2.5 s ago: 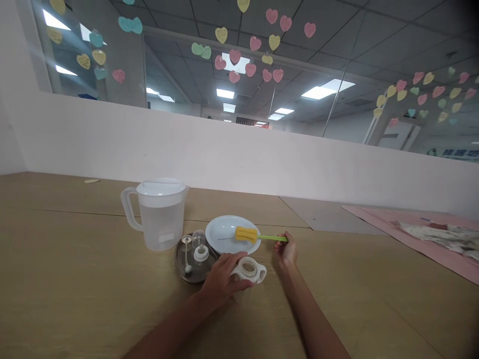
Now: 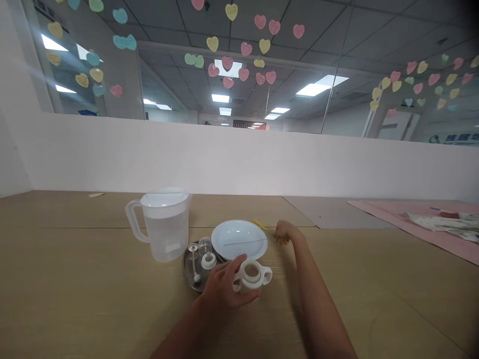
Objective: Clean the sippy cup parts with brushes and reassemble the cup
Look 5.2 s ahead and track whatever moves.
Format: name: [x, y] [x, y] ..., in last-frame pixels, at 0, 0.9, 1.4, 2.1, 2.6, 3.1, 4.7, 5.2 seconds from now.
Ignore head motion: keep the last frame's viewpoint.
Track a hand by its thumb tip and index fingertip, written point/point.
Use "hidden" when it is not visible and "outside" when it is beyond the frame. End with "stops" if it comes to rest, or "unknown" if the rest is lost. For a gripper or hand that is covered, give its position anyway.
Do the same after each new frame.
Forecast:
thin wire straw brush: [242, 242] [235, 246] [247, 228] [274, 182] [255, 213] [238, 218] [223, 236] hidden
weighted straw with white disc: [195, 262] [198, 275] [195, 272] [199, 233] [226, 246] [225, 245] [223, 244] [214, 242]
left hand: [257, 291]/[245, 256] [200, 246]/[198, 248] [193, 255]/[192, 252] [199, 233]/[204, 235] [228, 246]/[233, 243] [225, 245]/[231, 243] [225, 244]/[230, 246] [222, 242]/[226, 244]

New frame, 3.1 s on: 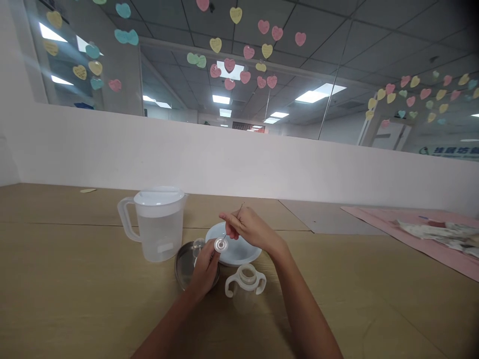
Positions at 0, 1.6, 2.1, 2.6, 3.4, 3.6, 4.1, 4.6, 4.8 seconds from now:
thin wire straw brush: [234, 221] [220, 239] hidden hidden hidden [224, 237] [229, 237] [251, 224] [241, 231]
weighted straw with white disc: [219, 247] [217, 246] [208, 244] [211, 243] [220, 247] [223, 246] [227, 247] [217, 245] [218, 247]
left hand: [219, 248]/[225, 245] [219, 247]/[224, 248] [216, 245]/[220, 247] [220, 244]/[225, 246] [221, 248]/[227, 251] [222, 249]/[229, 251] [225, 248]/[230, 253] [220, 247]/[224, 248] [221, 248]/[223, 245]
right hand: [220, 214]/[231, 238] [213, 220]/[220, 240] [208, 239]/[210, 245] [214, 240]/[213, 246] [219, 227]/[226, 242] [224, 220]/[231, 239] [239, 209]/[248, 240] [261, 203]/[263, 217] [255, 217]/[255, 226]

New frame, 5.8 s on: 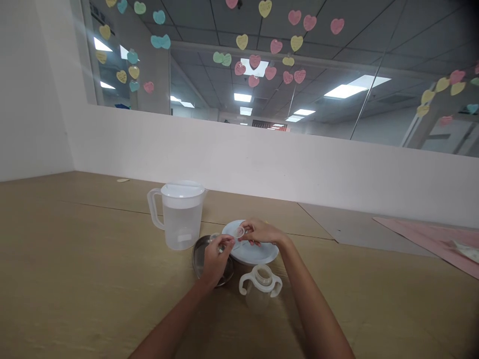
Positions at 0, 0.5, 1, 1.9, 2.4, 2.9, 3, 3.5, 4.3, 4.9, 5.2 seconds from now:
weighted straw with white disc: [237, 236] [245, 233] [253, 229] [255, 249] [256, 249] [260, 256] [261, 258] [261, 276] stops
white screw lid with spout: hidden [220, 256] [218, 251] [218, 246] [214, 239] [215, 238] [216, 240] [224, 241] [229, 236] [235, 236] [232, 238]
left hand: [233, 241]/[233, 241] [215, 247]/[216, 240] [217, 253]/[221, 243] [210, 242]/[212, 241] [207, 235]/[208, 236] [210, 234]/[210, 229] [210, 234]/[208, 227] [220, 235]/[217, 229] [228, 235]/[230, 229] [237, 241]/[240, 235] [236, 243]/[238, 236]
right hand: [241, 241]/[240, 242] [255, 256]/[250, 253] [251, 222]/[249, 227] [249, 240]/[246, 240] [252, 243]/[249, 242] [264, 260]/[250, 246] [262, 265]/[253, 249] [234, 247]/[233, 237] [230, 226]/[240, 240] [237, 225]/[245, 228] [236, 226]/[246, 232]

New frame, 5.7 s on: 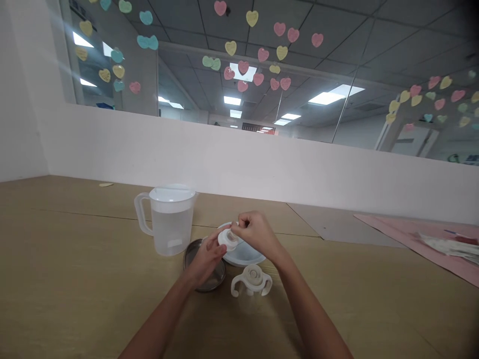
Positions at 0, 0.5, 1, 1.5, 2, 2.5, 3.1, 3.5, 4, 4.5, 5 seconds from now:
white screw lid with spout: [228, 240] [256, 269] [254, 264] [254, 266] [252, 266] [252, 273] [248, 271] stops
clear dome cap: hidden [209, 246] [209, 246] [209, 246] [209, 246] [209, 246] [208, 248] [223, 239] [253, 250] [248, 258] [248, 258]
left hand: [228, 247]/[232, 231] [261, 301]/[263, 268] [255, 294]/[253, 254] [257, 293]/[253, 258] [256, 295]/[254, 258] [257, 300]/[254, 270] [206, 253]/[210, 242] [219, 249]/[215, 235] [248, 285]/[234, 243] [255, 283]/[243, 242] [254, 284]/[240, 242]
right hand: [237, 225]/[250, 230] [253, 259]/[253, 258] [263, 253]/[250, 257] [259, 261]/[247, 258] [251, 275]/[240, 245] [242, 262]/[247, 256] [233, 245]/[246, 260] [227, 251]/[222, 220] [252, 264]/[243, 244] [253, 275]/[244, 255] [252, 278]/[240, 253]

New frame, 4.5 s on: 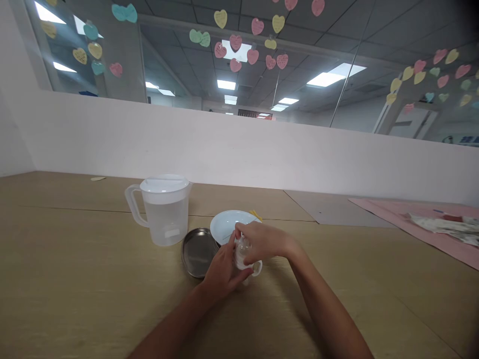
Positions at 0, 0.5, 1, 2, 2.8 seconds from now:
clear dome cap: [242, 246] [243, 246] [245, 245] [250, 221] [245, 222]
left hand: [250, 269]/[237, 231] [249, 270]/[235, 231] [251, 273]/[242, 236] [250, 270]/[242, 237] [249, 272]/[242, 240]
right hand: [248, 262]/[239, 243] [247, 265]/[235, 241] [250, 264]/[234, 234] [245, 229]/[246, 219] [241, 260]/[239, 245]

